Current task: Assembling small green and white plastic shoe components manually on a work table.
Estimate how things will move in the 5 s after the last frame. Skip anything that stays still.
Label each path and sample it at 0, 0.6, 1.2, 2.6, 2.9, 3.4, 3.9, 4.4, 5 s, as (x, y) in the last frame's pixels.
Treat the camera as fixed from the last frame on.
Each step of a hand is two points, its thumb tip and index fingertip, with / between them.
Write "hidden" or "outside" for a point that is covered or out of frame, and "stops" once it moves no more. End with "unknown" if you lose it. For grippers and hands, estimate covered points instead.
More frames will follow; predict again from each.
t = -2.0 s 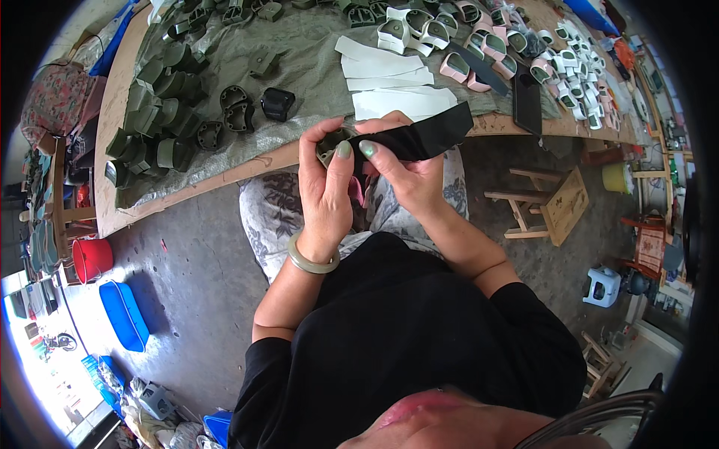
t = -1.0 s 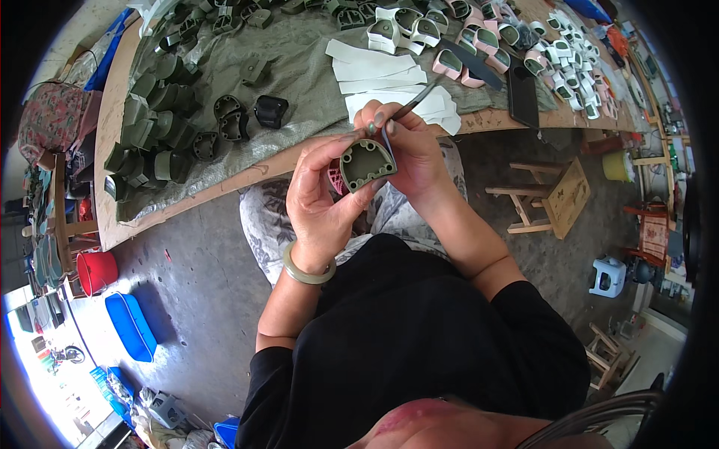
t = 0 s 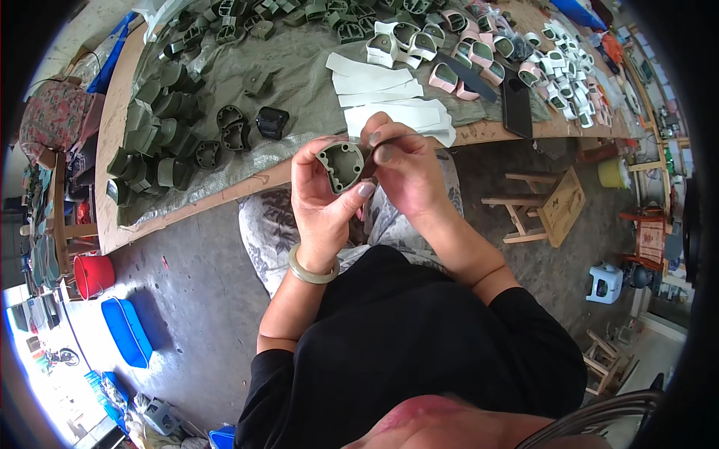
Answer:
green plastic shoe heel: (342, 165) (354, 188) (352, 187) (348, 170) (347, 170) (352, 169) (372, 188) (363, 182) (347, 175)
glossy black covering strip: (375, 155) (375, 150) (385, 164) (348, 169) (347, 169) (380, 185) (390, 174) (363, 182) (347, 175)
left hand: (377, 193)/(330, 143) (373, 223)/(348, 149) (384, 190)/(347, 166) (370, 186)/(337, 145) (368, 191)/(331, 146) (375, 185)/(348, 158) (397, 198)/(379, 162) (362, 197)/(350, 158) (363, 193)/(333, 150)
right hand: (378, 160)/(376, 141) (375, 166)/(373, 157) (388, 167)/(383, 159) (361, 193)/(360, 149) (361, 191)/(357, 172) (388, 190)/(392, 179) (388, 156)/(385, 154) (365, 181)/(362, 167) (345, 193)/(339, 181)

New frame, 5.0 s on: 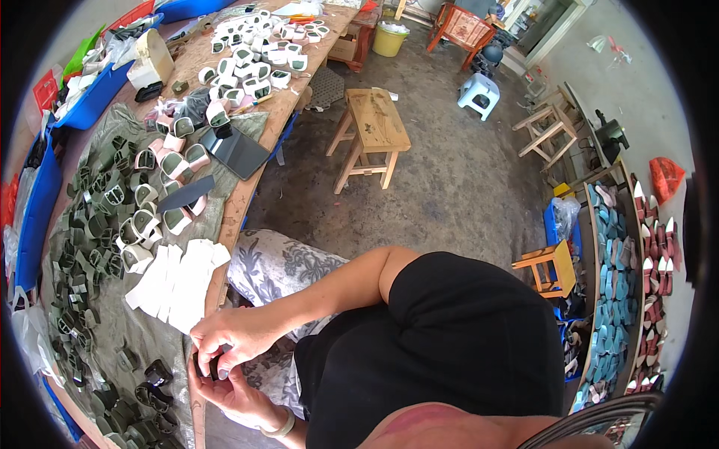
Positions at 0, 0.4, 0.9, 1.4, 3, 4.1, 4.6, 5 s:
green plastic shoe heel: (210, 364) (208, 366) (206, 367) (211, 353) (220, 359) (211, 365) (133, 381) (130, 377)
glossy black covering strip: (210, 364) (207, 366) (205, 367) (211, 353) (221, 361) (211, 365) (133, 381) (130, 377)
left hand: (225, 366)/(190, 359) (226, 367)/(187, 363) (226, 368)/(187, 365) (237, 353)/(191, 355) (240, 356)/(204, 363) (223, 371)/(206, 364) (129, 379)/(117, 375) (128, 379)/(118, 373)
right hand: (224, 371)/(212, 371) (226, 372)/(214, 372) (226, 375)/(215, 375) (229, 355)/(209, 354) (227, 362)/(201, 346) (234, 359)/(230, 353) (210, 278)/(207, 275) (202, 281)/(187, 275)

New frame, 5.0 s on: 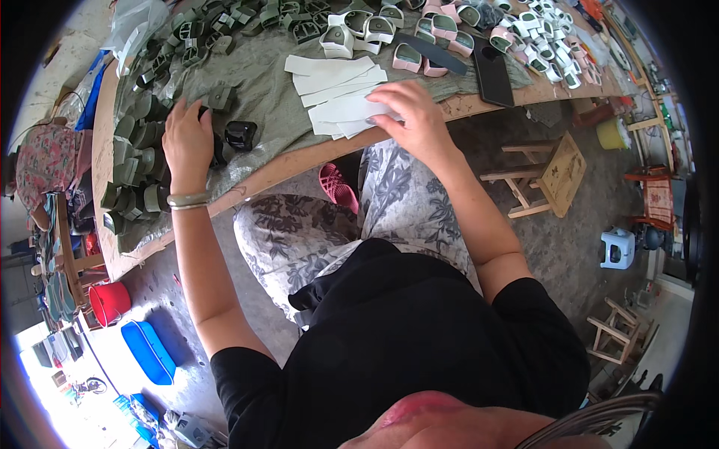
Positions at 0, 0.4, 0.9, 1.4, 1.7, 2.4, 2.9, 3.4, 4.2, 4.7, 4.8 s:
glossy black covering strip: (431, 53) (431, 53) (423, 49) (429, 43) (439, 67) (449, 95) (451, 101) stops
left hand: (202, 114)/(197, 101) (323, 139)/(327, 127) (333, 155)/(336, 142) stops
right hand: (378, 116)/(375, 99) (376, 110)/(372, 96) (441, 67)/(440, 51) (448, 61)/(445, 55) (424, 71)/(422, 64) (425, 76)/(428, 67) (427, 77)/(423, 71) (424, 79)/(421, 72) stops

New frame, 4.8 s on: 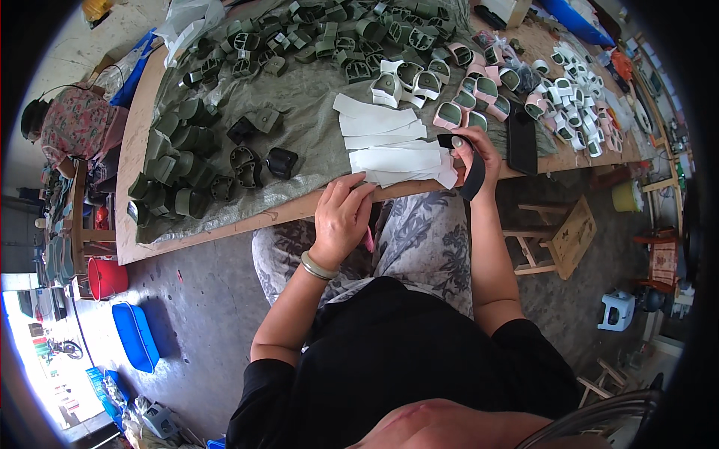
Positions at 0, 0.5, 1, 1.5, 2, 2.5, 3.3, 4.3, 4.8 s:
glossy black covering strip: (476, 165) (478, 164) (476, 163) (461, 168) (451, 166) (476, 162) (469, 178) (462, 147) (374, 210)
green plastic shoe heel: hidden hidden hidden hidden hidden hidden (248, 58) (306, 194) (321, 230)
left hand: (366, 198)/(370, 187) (366, 198)/(371, 187) (366, 199)/(371, 186) (360, 198)/(365, 188) (354, 197)/(360, 188) (311, 138)/(312, 120) (254, 60)/(230, 55) (275, 174)/(317, 167) (287, 217)/(327, 197)
right hand: (457, 141)/(456, 134) (458, 141)/(456, 134) (457, 141)/(456, 134) (447, 147)/(443, 134) (441, 143)/(440, 134) (456, 147)/(453, 138) (450, 154)/(451, 147) (473, 144)/(467, 129) (344, 222)/(339, 207)

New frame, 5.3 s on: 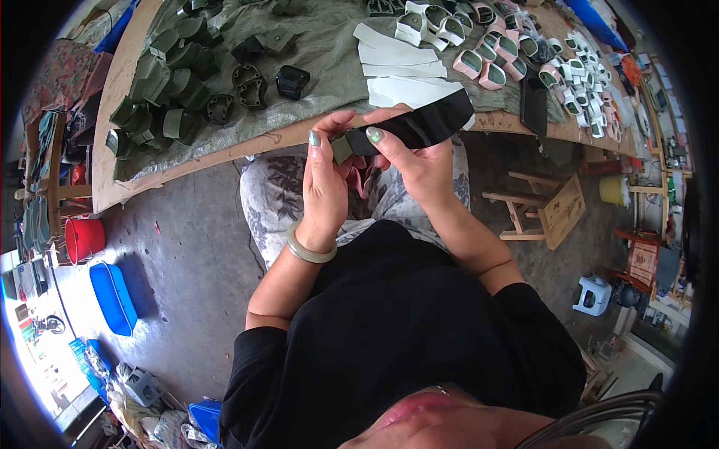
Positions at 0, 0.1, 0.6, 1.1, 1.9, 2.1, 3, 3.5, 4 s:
glossy black covering strip: (413, 126) (415, 127) (420, 128) (425, 127) (432, 143) (428, 146) (400, 148) (394, 150) (404, 155)
green plastic shoe heel: (343, 147) (345, 148) (349, 146) (351, 144) (361, 157) (361, 157) (351, 158) (350, 161) (356, 167)
left hand: (308, 133)/(349, 117) (309, 133)/(349, 116) (316, 130)/(359, 115) (316, 129)/(356, 113) (368, 154)/(358, 129) (368, 158)/(359, 127) (361, 164)/(344, 124) (360, 163)/(344, 124) (371, 181)/(342, 126)
right hand: (377, 136)/(371, 124) (380, 135)/(373, 124) (386, 133)/(378, 123) (386, 135)/(379, 121) (388, 152)/(387, 142) (385, 156)/(384, 146) (370, 172)/(367, 149) (372, 170)/(369, 142) (392, 172)/(381, 140)

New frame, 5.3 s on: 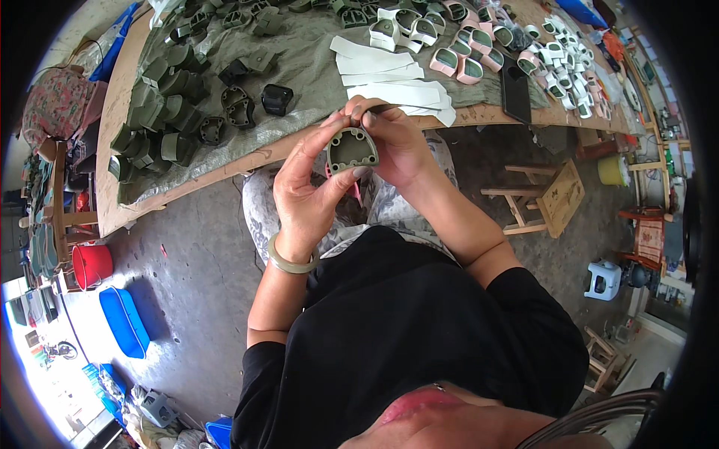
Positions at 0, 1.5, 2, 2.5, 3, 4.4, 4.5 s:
glossy black covering strip: (377, 111) (362, 129) (359, 155) (359, 167) (350, 171) (339, 153) (340, 154)
green plastic shoe heel: (352, 150) (329, 159) (333, 178) (338, 190) (314, 169) (341, 156) (342, 157)
left hand: (361, 171)/(340, 127) (363, 198)/(328, 120) (365, 177)/(331, 156) (367, 190)/(344, 165) (351, 177)/(317, 159) (361, 178)/(329, 138) (361, 179)/(328, 138)
right hand: (368, 117)/(357, 117) (353, 152)/(349, 141) (359, 144)/(352, 137) (354, 152)/(345, 151) (373, 174)/(375, 165) (353, 175)/(362, 143) (353, 175)/(362, 143)

